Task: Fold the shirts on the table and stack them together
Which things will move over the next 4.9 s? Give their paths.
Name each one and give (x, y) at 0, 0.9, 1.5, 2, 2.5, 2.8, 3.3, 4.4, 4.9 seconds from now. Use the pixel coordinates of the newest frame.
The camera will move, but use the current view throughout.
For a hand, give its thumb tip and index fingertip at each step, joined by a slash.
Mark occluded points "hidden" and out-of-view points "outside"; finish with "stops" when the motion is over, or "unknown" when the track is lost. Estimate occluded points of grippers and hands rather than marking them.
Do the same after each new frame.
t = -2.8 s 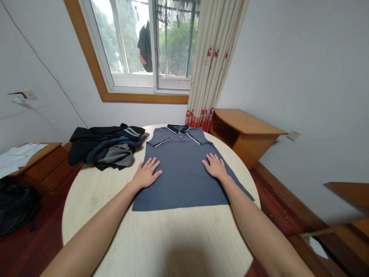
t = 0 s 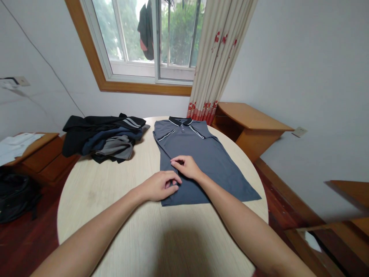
left hand: (178, 187)/(181, 184) (155, 131)/(151, 132) (179, 131)/(176, 132) (177, 155)/(175, 147) (174, 192)/(177, 173) (167, 209)/(177, 191) (176, 194)/(173, 196) (184, 224)/(182, 221) (183, 217)/(173, 215)
right hand: (171, 163)/(169, 162) (169, 172)/(164, 168) (180, 171)/(179, 170) (179, 180)/(180, 178) (185, 179)/(183, 179) (182, 161)/(178, 156) (176, 167)/(175, 157) (159, 140)/(162, 133) (154, 132)/(159, 126)

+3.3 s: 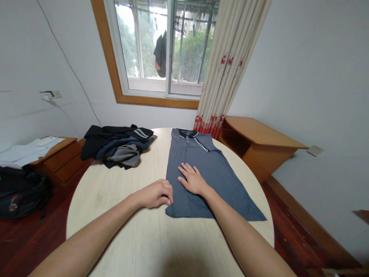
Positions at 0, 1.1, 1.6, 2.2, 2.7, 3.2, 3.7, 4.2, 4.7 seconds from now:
blue-gray polo shirt: (203, 169) (202, 164) (201, 164) (200, 160) (200, 165) (195, 162) (192, 171) (192, 171) (197, 179)
left hand: (176, 204)/(173, 207) (182, 237)/(180, 234) (182, 231)/(172, 227) (179, 228)/(172, 228) (176, 229)/(176, 231) (164, 209)/(166, 210) (170, 185)/(167, 189) (168, 174)/(171, 174) (175, 194)/(178, 184)
right hand: (179, 178)/(178, 168) (164, 150)/(168, 143) (160, 142)/(166, 137) (162, 141)/(164, 137) (163, 155)/(167, 148) (162, 146)/(167, 141) (161, 162)/(164, 155) (149, 220)/(150, 197) (228, 179)/(235, 176)

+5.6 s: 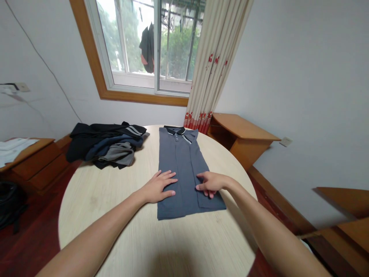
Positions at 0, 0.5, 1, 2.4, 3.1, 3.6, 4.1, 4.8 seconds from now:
blue-gray polo shirt: (183, 169) (183, 171) (184, 171) (182, 171) (161, 182) (165, 179) stops
left hand: (175, 194)/(178, 181) (174, 194)/(179, 181) (174, 195)/(179, 181) (164, 177)/(163, 175) (147, 179)/(140, 185) (163, 205)/(160, 203) (159, 208)/(158, 211) (169, 195)/(163, 197)
right hand: (195, 186)/(195, 180) (195, 140)/(197, 142) (187, 132)/(188, 132) (197, 153)/(197, 147) (182, 174)/(183, 176) (190, 140)/(188, 136) (192, 136)/(193, 137) (192, 147)/(185, 147)

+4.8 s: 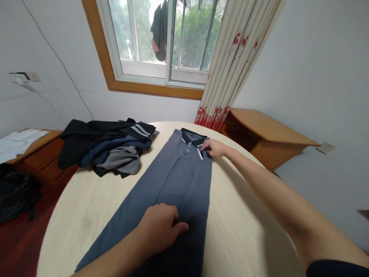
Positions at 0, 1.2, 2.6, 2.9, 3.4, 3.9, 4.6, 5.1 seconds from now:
blue-gray polo shirt: (176, 191) (175, 190) (179, 194) (184, 191) (192, 180) (191, 181) (196, 183) (204, 198)
left hand: (183, 225)/(175, 226) (178, 223)/(176, 215) (166, 191)/(163, 179) (172, 195)/(170, 182) (175, 194)/(175, 182) (172, 191)/(174, 181) (167, 202)/(174, 197) (175, 227)/(180, 229)
right hand: (209, 152)/(201, 152) (201, 149)/(202, 143) (193, 155)/(198, 149) (195, 152)/(199, 146) (197, 145)/(198, 140) (204, 167)/(203, 157) (226, 200)/(214, 184) (246, 231)/(238, 225)

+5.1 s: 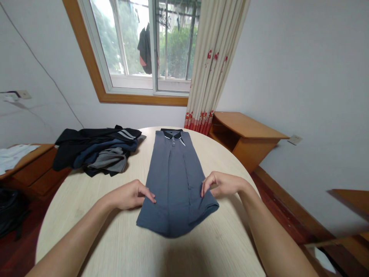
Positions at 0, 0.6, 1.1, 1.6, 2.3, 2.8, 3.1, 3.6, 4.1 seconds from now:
blue-gray polo shirt: (176, 181) (171, 182) (170, 183) (172, 173) stops
left hand: (152, 204)/(157, 207) (147, 167)/(148, 169) (151, 169)/(148, 162) (146, 148)/(146, 144) (148, 173)/(146, 166) (145, 187)/(145, 180) (165, 185)/(166, 176) (158, 189)/(159, 175) (149, 179)/(148, 172)
right hand: (206, 200)/(204, 200) (191, 160)/(191, 162) (189, 165)/(188, 160) (192, 148)/(190, 143) (191, 170)/(191, 167) (199, 188)/(198, 182) (178, 177)/(176, 167) (176, 180)/(176, 167) (191, 168)/(191, 162)

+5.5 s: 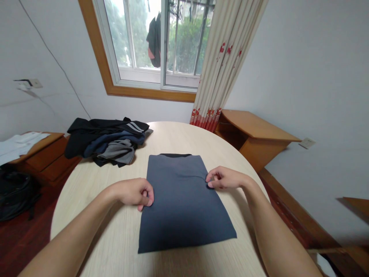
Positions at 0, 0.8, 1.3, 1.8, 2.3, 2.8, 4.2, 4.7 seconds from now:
blue-gray polo shirt: (180, 199) (180, 198) (180, 198) (180, 198) (180, 198) (180, 198) (181, 195) (178, 166)
left hand: (153, 200)/(152, 203) (173, 178)/(171, 164) (172, 175)/(168, 163) (170, 174)/(165, 161) unknown
right hand: (207, 183)/(205, 182) (177, 173)/(176, 163) (177, 172)/(181, 160) (183, 168)/(187, 157) unknown

